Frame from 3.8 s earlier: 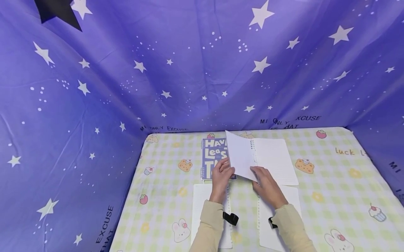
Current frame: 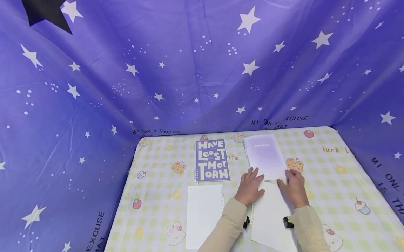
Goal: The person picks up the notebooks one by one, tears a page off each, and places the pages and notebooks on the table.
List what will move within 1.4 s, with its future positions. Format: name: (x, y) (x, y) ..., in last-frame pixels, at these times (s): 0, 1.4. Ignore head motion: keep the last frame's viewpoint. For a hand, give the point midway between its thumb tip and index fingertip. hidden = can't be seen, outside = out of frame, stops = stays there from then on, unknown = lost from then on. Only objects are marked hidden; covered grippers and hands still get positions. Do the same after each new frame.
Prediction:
torn white notebook page: (273, 216) (258, 220)
right hand: (289, 176) (266, 191)

